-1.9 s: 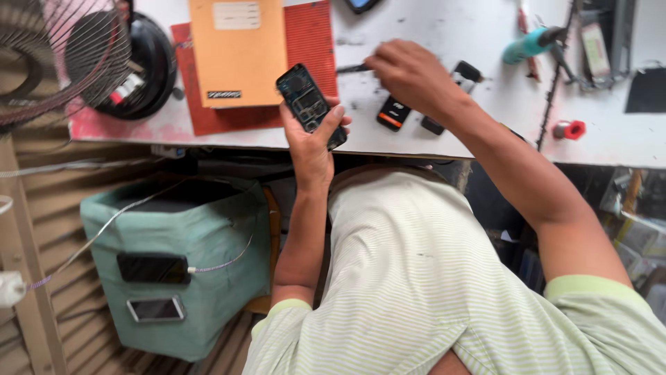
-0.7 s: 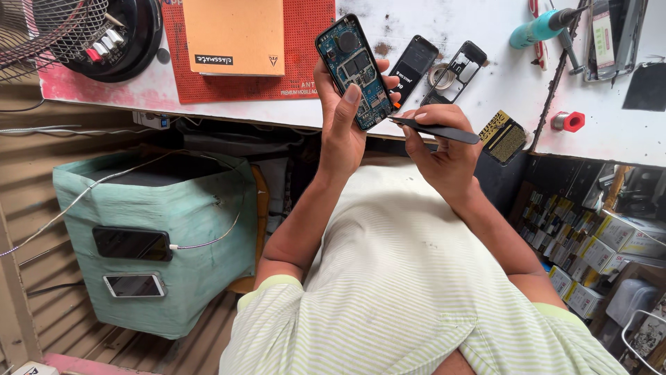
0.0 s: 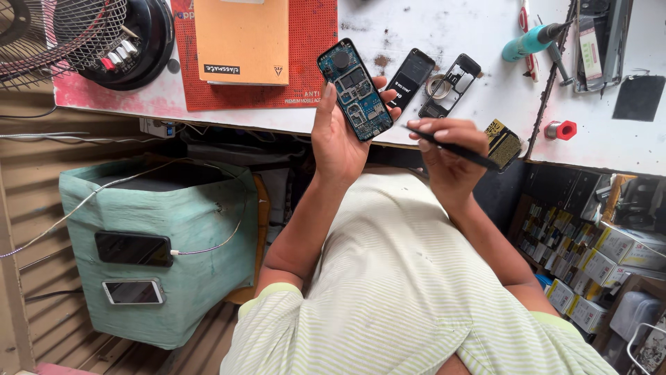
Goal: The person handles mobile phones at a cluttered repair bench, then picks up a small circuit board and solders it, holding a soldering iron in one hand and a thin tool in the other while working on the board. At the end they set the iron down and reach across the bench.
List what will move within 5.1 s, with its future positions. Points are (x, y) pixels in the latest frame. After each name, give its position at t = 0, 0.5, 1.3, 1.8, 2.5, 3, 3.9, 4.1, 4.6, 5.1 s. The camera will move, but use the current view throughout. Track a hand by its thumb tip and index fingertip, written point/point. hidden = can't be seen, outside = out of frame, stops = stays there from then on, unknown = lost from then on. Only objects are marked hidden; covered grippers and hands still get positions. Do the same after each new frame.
blue phone circuit board with screen: (355, 90) (372, 86) (380, 91) (381, 102) (450, 112) (465, 124) (419, 99) (419, 99) (425, 106) (424, 105)
black phone front housing with keypad: (354, 91) (376, 88) (380, 93) (383, 101) (403, 89) (418, 82) (412, 80) stops
black tweezers: (454, 149) (425, 137) (435, 131) (415, 123) (473, 142) (488, 158) (492, 177) (451, 201) (453, 196) (445, 192)
clear keypad dome sticker sheet: hidden hidden hidden hidden (446, 137) (460, 148) (424, 125) (424, 126) (429, 132) (428, 132)
left hand: (324, 86)/(361, 69) (352, 89)/(368, 63) (367, 95)/(373, 68) (384, 109)/(370, 76) (393, 82)/(400, 65) (403, 91)/(385, 64) (397, 95)/(416, 65) (393, 96)/(416, 59) (385, 103)/(417, 64) (387, 103)/(415, 65)
right hand: (420, 142)/(438, 135) (399, 133)/(410, 120) (407, 123)/(419, 106) (387, 138)/(404, 105) (463, 142)/(465, 117) (482, 154)/(477, 128) (461, 173)/(465, 166) (443, 217)/(439, 210) (422, 173)/(440, 166) (417, 171)/(433, 166)

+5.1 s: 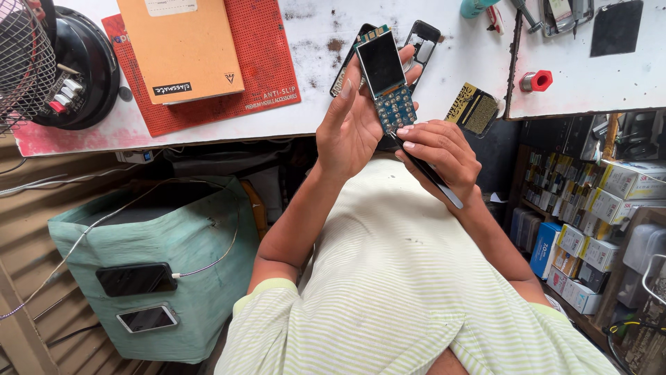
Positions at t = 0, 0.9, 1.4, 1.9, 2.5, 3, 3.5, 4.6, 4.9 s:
blue phone circuit board with screen: (386, 81) (388, 81) (386, 81) (386, 84) (376, 82) (379, 84) (353, 83) (307, 89) (313, 89)
black tweezers: (427, 170) (438, 164) (426, 149) (441, 147) (440, 138) (442, 124) (441, 126) (401, 144) (414, 151)
left hand: (344, 88)/(371, 39) (387, 136)/(369, 39) (384, 129)/(366, 42) (389, 132)/(371, 47) (384, 106)/(360, 48) (384, 113)/(363, 51) (363, 104)/(331, 57) (315, 104)/(281, 68) (318, 102)/(289, 65)
right hand: (395, 152)/(408, 145) (405, 145)/(421, 138) (398, 132)/(407, 129) (408, 128)/(428, 125) (405, 125)/(422, 114) (407, 111)/(424, 100) (407, 111)/(426, 101) (388, 131)/(386, 129) (402, 141)/(399, 138)

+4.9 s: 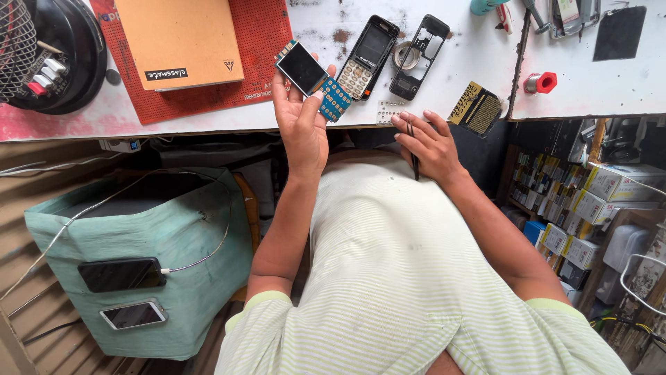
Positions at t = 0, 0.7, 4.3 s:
blue phone circuit board with screen: (313, 81) (338, 86) (561, 170)
black tweezers: (413, 149) (399, 144) (442, 74)
left hand: (318, 95)/(289, 55) (312, 88)/(320, 51) (551, 184)/(585, 152)

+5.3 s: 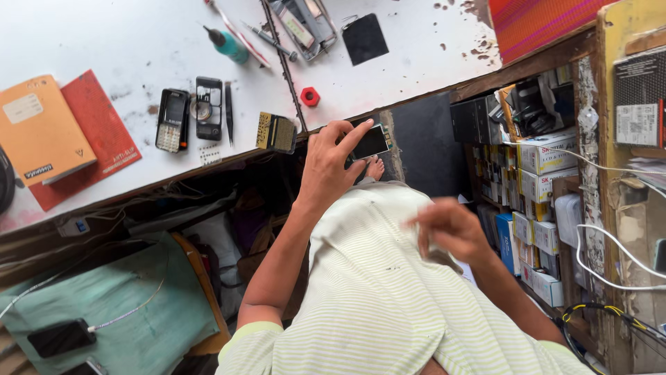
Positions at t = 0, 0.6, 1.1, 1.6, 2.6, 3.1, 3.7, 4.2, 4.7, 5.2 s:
blue phone circuit board with screen: (364, 144) (355, 149) (354, 137) (421, 156) (400, 151) (400, 133) (492, 140) (517, 305) outside outside
yellow rubber band: hidden (363, 143) (384, 154) (422, 148) (388, 141) (367, 117) (437, 126) (477, 243) outside outside
left hand: (363, 162)/(369, 121) (361, 163)/(357, 123) (350, 156)/(354, 113) (378, 158)/(393, 116) (371, 157)/(385, 114) (340, 133)/(382, 106) (393, 129)/(442, 134) (428, 227)/(446, 220) (510, 353)/(514, 353) outside
right hand: (425, 230)/(423, 206) (375, 172)/(398, 124) (471, 191)/(458, 202) (413, 162)/(403, 116) (434, 129)/(419, 121) (427, 167)/(419, 164) (420, 201)/(425, 189) (420, 242)/(426, 233) outside outside

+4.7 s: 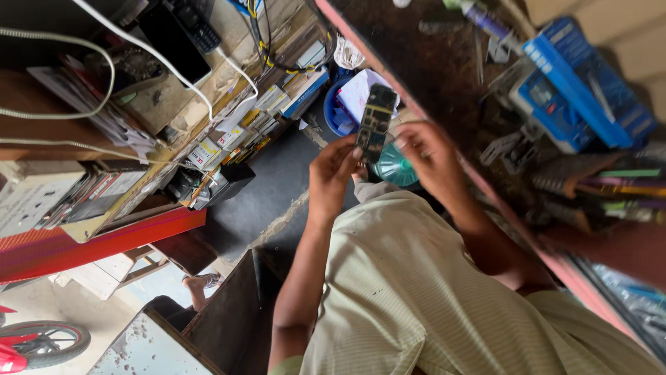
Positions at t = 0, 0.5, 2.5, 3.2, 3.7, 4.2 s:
blue phone circuit board with screen: (375, 125) (409, 82) (421, 45) stops
yellow rubber band: (379, 108) (416, 76) hidden hidden (429, 42) (429, 42)
black hot-air soldering handpiece: hidden hidden outside (412, 27) (346, 108) (302, 92)
left hand: (356, 152)/(358, 138) (376, 107)/(382, 99) (289, 162)/(301, 160) (279, 141)/(319, 131) (304, 152)/(289, 111) (242, 136)/(232, 100)
right hand: (401, 143)/(401, 132) (435, 34)/outside outside (399, 49)/(384, 30) (358, 111)/(339, 93) (484, 62)/(490, 43)

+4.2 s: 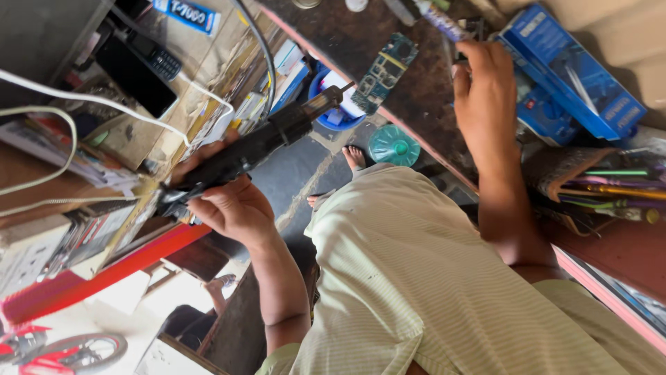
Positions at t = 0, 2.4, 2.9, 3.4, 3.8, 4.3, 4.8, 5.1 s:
black hot-air soldering handpiece: (265, 141) (334, 83) (318, 106) (249, 159) (227, 176) (244, 124) (295, 88) (296, 88)
silver metal tweezers: (451, 60) hidden hidden (397, 60) (391, 66) (436, 113) (420, 107) (413, 111)
small grey weight block: (401, 10) hidden hidden (377, 66) (373, 71) (380, 70) stops
left hand: (210, 200)/(195, 162) (383, 90)/(345, 49) (371, 95)/(319, 56) (258, 153)/(252, 152) (208, 188)/(211, 179) (268, 127)/(252, 109) (355, 87)/(334, 74) (353, 83)/(333, 65)

